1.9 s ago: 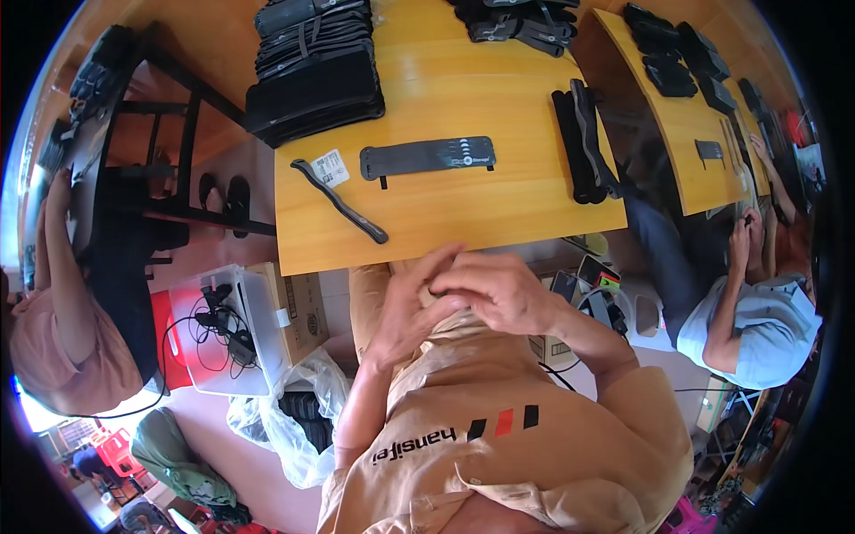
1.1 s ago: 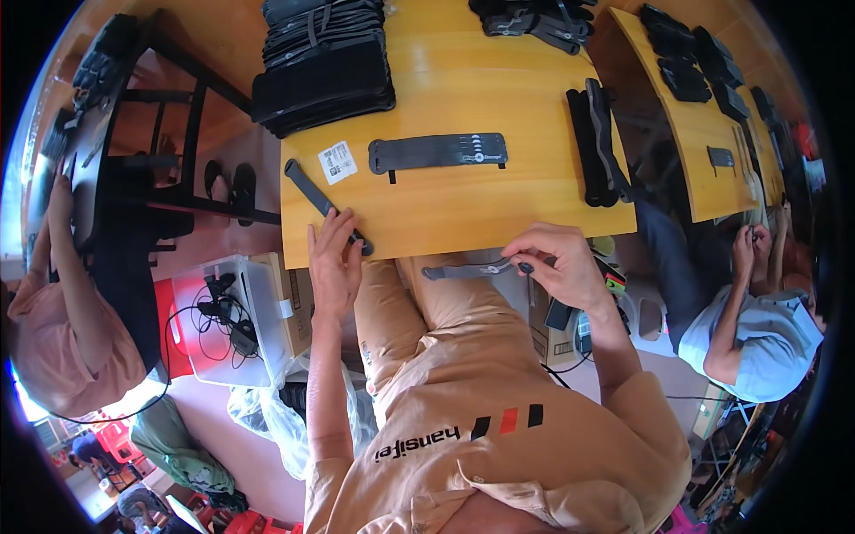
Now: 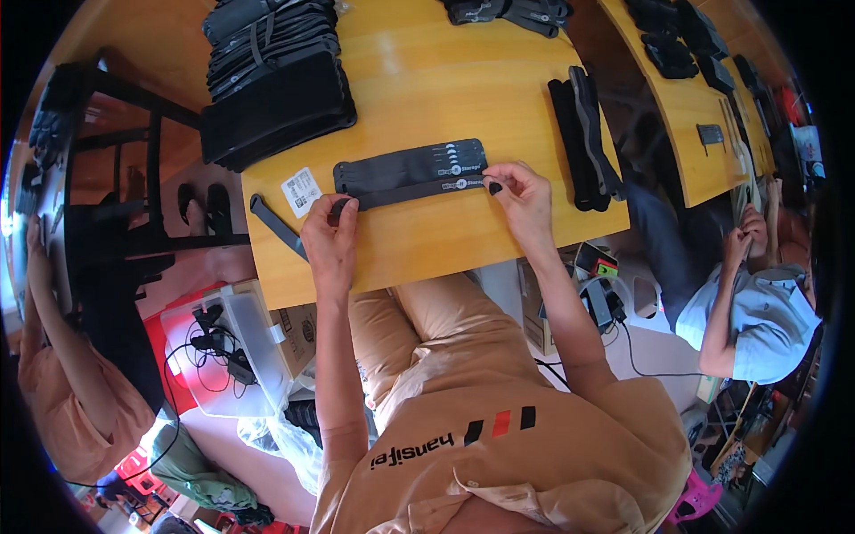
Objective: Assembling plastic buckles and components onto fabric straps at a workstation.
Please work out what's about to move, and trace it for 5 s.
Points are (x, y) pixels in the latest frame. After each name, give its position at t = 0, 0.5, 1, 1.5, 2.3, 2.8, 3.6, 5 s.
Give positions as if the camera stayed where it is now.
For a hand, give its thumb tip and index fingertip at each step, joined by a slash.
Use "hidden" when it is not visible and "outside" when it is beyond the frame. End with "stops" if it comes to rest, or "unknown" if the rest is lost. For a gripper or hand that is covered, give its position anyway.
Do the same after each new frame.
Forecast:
left hand: (354, 202)/(350, 203) (350, 200)/(345, 206) (348, 197)/(345, 204) (348, 196)/(346, 203) (347, 195)/(345, 202) (346, 194)/(344, 203) (349, 194)/(342, 201) (340, 183)/(322, 182)
right hand: (487, 181)/(488, 173) (488, 177)/(491, 167) (489, 173)/(494, 166) (489, 174)/(495, 166) (489, 172)/(495, 167) (489, 173)/(495, 168) (491, 171)/(494, 167) (487, 159)/(490, 155)

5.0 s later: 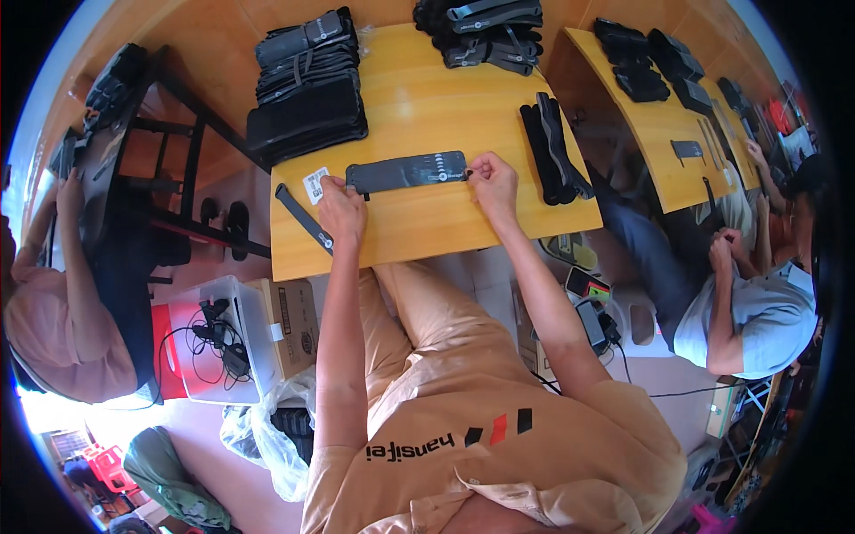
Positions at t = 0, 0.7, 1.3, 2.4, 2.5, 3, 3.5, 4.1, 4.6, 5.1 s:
bunch of gray fabric straps: (305, 220) (305, 220) (305, 220) (333, 249) (334, 248) (322, 252) (317, 254) (321, 255) (321, 260) (321, 252)
left hand: (352, 186)/(338, 183) (431, 196)/(391, 163) (324, 293)/(319, 283) (372, 265)/(375, 256) (376, 268)/(377, 259) (379, 270)/(378, 263) (372, 277)/(375, 271) (383, 276)/(383, 273) (393, 278)/(386, 299) (379, 286)/(382, 307)
right hand: (473, 172)/(475, 168) (451, 178)/(453, 148) (381, 246)/(378, 220) (404, 275)/(392, 266) (405, 279)/(395, 271) (404, 278)/(396, 271) (414, 288)/(405, 280) (414, 283)/(401, 277) (408, 278)/(400, 273) (391, 281)/(384, 279)

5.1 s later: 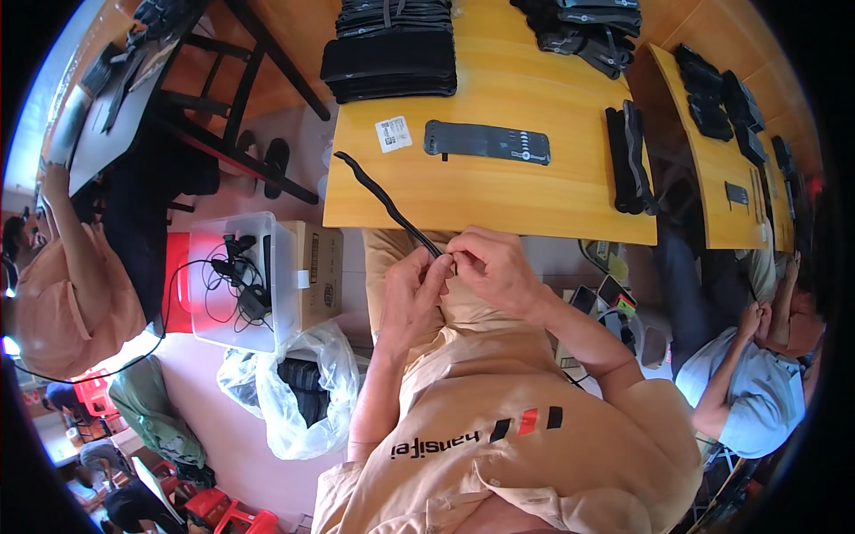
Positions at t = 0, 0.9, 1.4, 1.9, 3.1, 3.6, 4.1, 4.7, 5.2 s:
bunch of gray fabric straps: (390, 207) (419, 256) (431, 251) (455, 299) (356, 178) stops
gray fabric strap with white logo: hidden hidden hidden (466, 303) (527, 277) (489, 234) (483, 166) stops
left hand: (448, 256)/(443, 277) (426, 305)/(422, 329) (428, 277)/(429, 308) (398, 336)/(396, 357) (380, 228)/(387, 238) (446, 246)/(446, 246) (430, 164)/(426, 167) (427, 159)/(423, 161) (427, 157)/(422, 161)
right hand: (461, 252)/(454, 249) (448, 301)/(459, 309) (449, 283)/(456, 290) (491, 291)/(480, 286) (545, 275)/(533, 268) (550, 230)/(546, 212) (542, 178)/(544, 175) (546, 177)/(551, 171) (547, 177)/(554, 168)

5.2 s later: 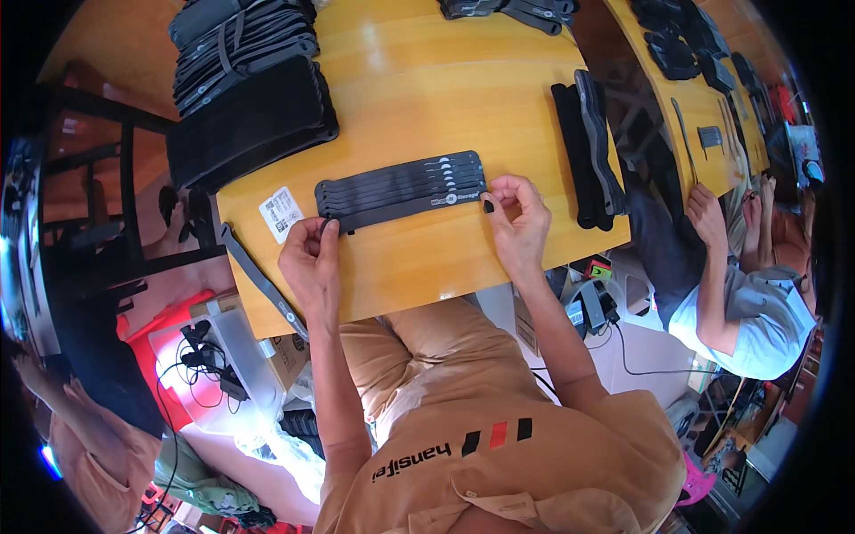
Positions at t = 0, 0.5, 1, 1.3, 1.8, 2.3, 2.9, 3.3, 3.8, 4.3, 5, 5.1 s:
bunch of gray fabric straps: (262, 282) (262, 282) (262, 282) (262, 282) (262, 282) (262, 282) (262, 282) (262, 282) (262, 282) (301, 328) stops
left hand: (333, 222)/(329, 226) (333, 221)/(328, 224) (330, 221)/(326, 224) (330, 219)/(326, 224) (330, 218)/(324, 221) (329, 215)/(324, 219) (357, 233)/(326, 205) (446, 237)/(410, 183) (297, 356)/(299, 343) (320, 352)/(338, 331) (363, 358)/(364, 340) (365, 359)/(366, 342)
right hand: (488, 197)/(495, 186) (486, 194)/(496, 185) (486, 195)/(495, 185) (485, 195)/(495, 188) (483, 195)/(493, 188) (488, 193)/(493, 180) (500, 197)/(501, 174) (446, 220)/(454, 169) (350, 326)/(319, 294) (360, 347)/(336, 343) (410, 361)/(395, 362) (411, 359)/(397, 361)

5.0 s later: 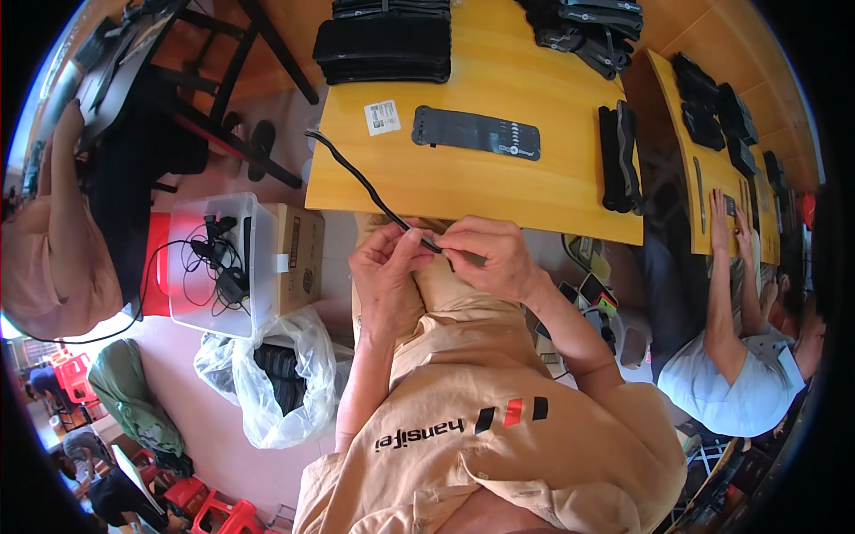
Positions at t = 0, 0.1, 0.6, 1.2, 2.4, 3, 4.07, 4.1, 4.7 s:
bunch of gray fabric straps: (370, 191) (371, 191) (383, 184) (393, 187) (372, 209) (391, 213) (386, 243) (384, 248) (404, 281)
left hand: (414, 230)/(417, 223) (416, 231)/(419, 224) (423, 232)/(425, 234) (421, 242)/(437, 251) (413, 260)/(405, 270) (405, 261)/(400, 279) (412, 254)/(408, 285) (413, 254)/(409, 283) (382, 271)/(375, 301)
right hand: (453, 249)/(443, 240) (454, 247)/(444, 241) (451, 246)/(444, 241) (437, 245)/(437, 241) (432, 256)/(426, 251) (427, 266)/(425, 260) (426, 248)/(438, 263) (431, 246)/(441, 261) (441, 250)/(448, 271)

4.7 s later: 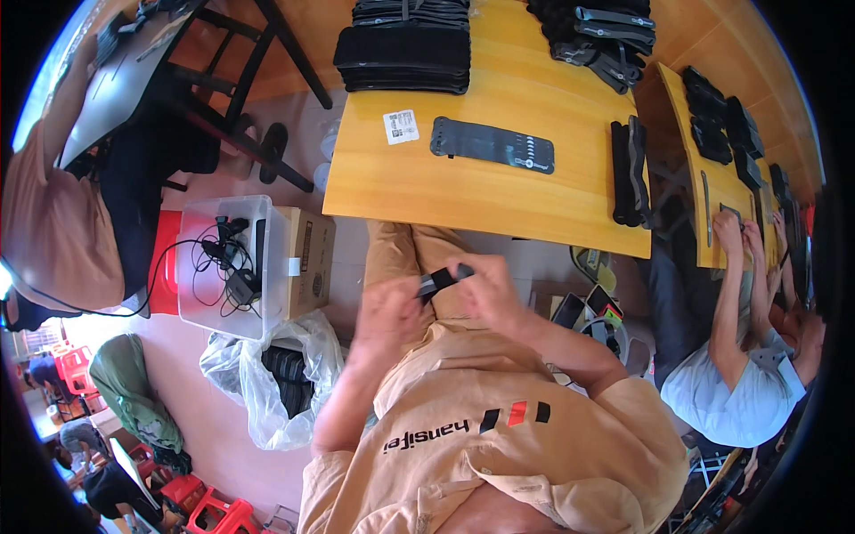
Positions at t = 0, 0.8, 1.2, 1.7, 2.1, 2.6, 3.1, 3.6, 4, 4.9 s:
bunch of gray fabric straps: (425, 290) (248, 163) (363, 168) (374, 168) stops
fabric strap with black backing: (442, 278) (479, 287) (475, 292) (471, 294) (472, 293) (462, 285) (464, 281) (462, 276) (467, 269) (468, 268)
left hand: (400, 279)/(392, 309) (230, 206)/(252, 202) (372, 202)/(388, 198) (384, 216)/(405, 214) (376, 216)/(414, 230) (465, 297)/(459, 286) (465, 295)/(463, 285) (463, 291)/(461, 285) (460, 292)/(460, 289) (455, 288)/(462, 286)
right hand: (459, 260)/(465, 281) (522, 261)/(519, 280) (515, 268)/(514, 287) (509, 270)/(513, 293) (509, 272)/(511, 293) (471, 281)/(478, 291) (481, 290)/(487, 292) (481, 294)/(487, 292) (481, 300)/(483, 295) (471, 296)/(478, 292)

